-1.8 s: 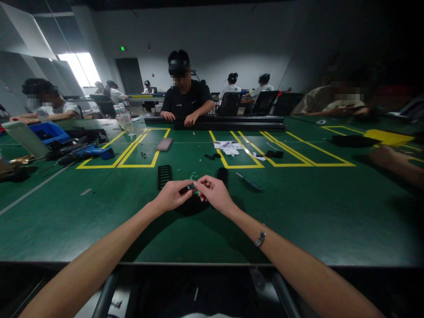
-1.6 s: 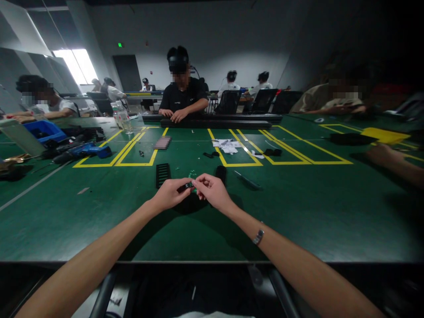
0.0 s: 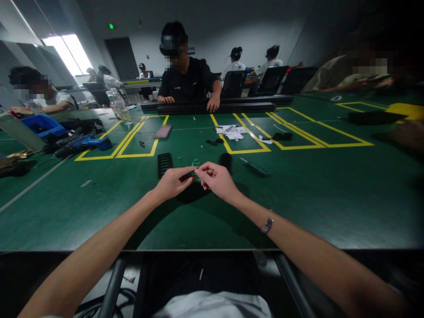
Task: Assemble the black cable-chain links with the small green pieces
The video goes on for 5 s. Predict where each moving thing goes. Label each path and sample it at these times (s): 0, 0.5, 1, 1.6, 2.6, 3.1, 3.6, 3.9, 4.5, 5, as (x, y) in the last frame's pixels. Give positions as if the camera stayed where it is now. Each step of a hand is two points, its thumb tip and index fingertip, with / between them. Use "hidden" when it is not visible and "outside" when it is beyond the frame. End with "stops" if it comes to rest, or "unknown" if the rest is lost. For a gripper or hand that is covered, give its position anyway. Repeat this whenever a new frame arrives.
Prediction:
right hand: (197, 171)/(199, 175) (200, 167)/(202, 172) (203, 163)/(206, 170) (203, 164)/(206, 172) (205, 162)/(207, 169) (204, 164)/(204, 168) stops

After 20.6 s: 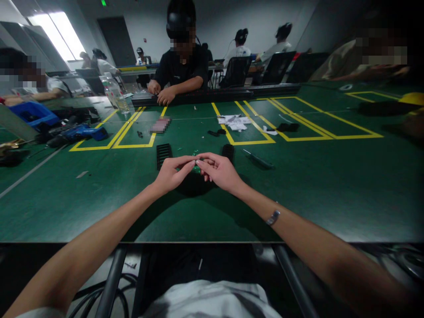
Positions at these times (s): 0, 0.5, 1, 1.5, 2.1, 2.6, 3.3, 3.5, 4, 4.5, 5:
black cable-chain link: (189, 164) (189, 165) (189, 165) (192, 164) (197, 165) (197, 167) (195, 160) stops
left hand: (195, 164)/(199, 160) (195, 165)/(200, 159) (194, 164)/(199, 158) (196, 168)/(200, 159) (200, 175)/(199, 162) (202, 180)/(203, 162) (195, 168)/(196, 157) (195, 167)/(197, 156) (196, 169)/(199, 153) (195, 166)/(200, 150) (195, 167)/(200, 149)
right hand: (197, 163)/(195, 160) (199, 162)/(195, 160) (198, 162)/(195, 160) (200, 160)/(195, 159) (203, 158)/(198, 161) (201, 159)/(196, 159) (196, 174)/(194, 155) (197, 171)/(195, 154) (199, 168)/(196, 150) stops

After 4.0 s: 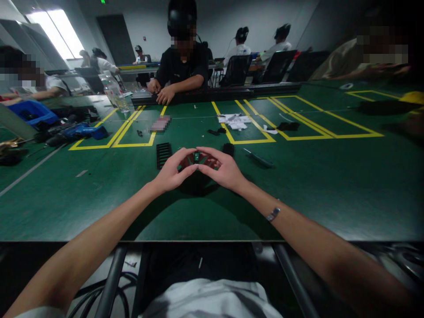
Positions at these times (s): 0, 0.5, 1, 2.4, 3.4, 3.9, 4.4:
right hand: (199, 167)/(196, 149) (199, 166)/(198, 149) (199, 167)/(197, 150) (198, 168)/(198, 152) (196, 171)/(195, 152) (196, 171)/(195, 158) (194, 174)/(193, 161)

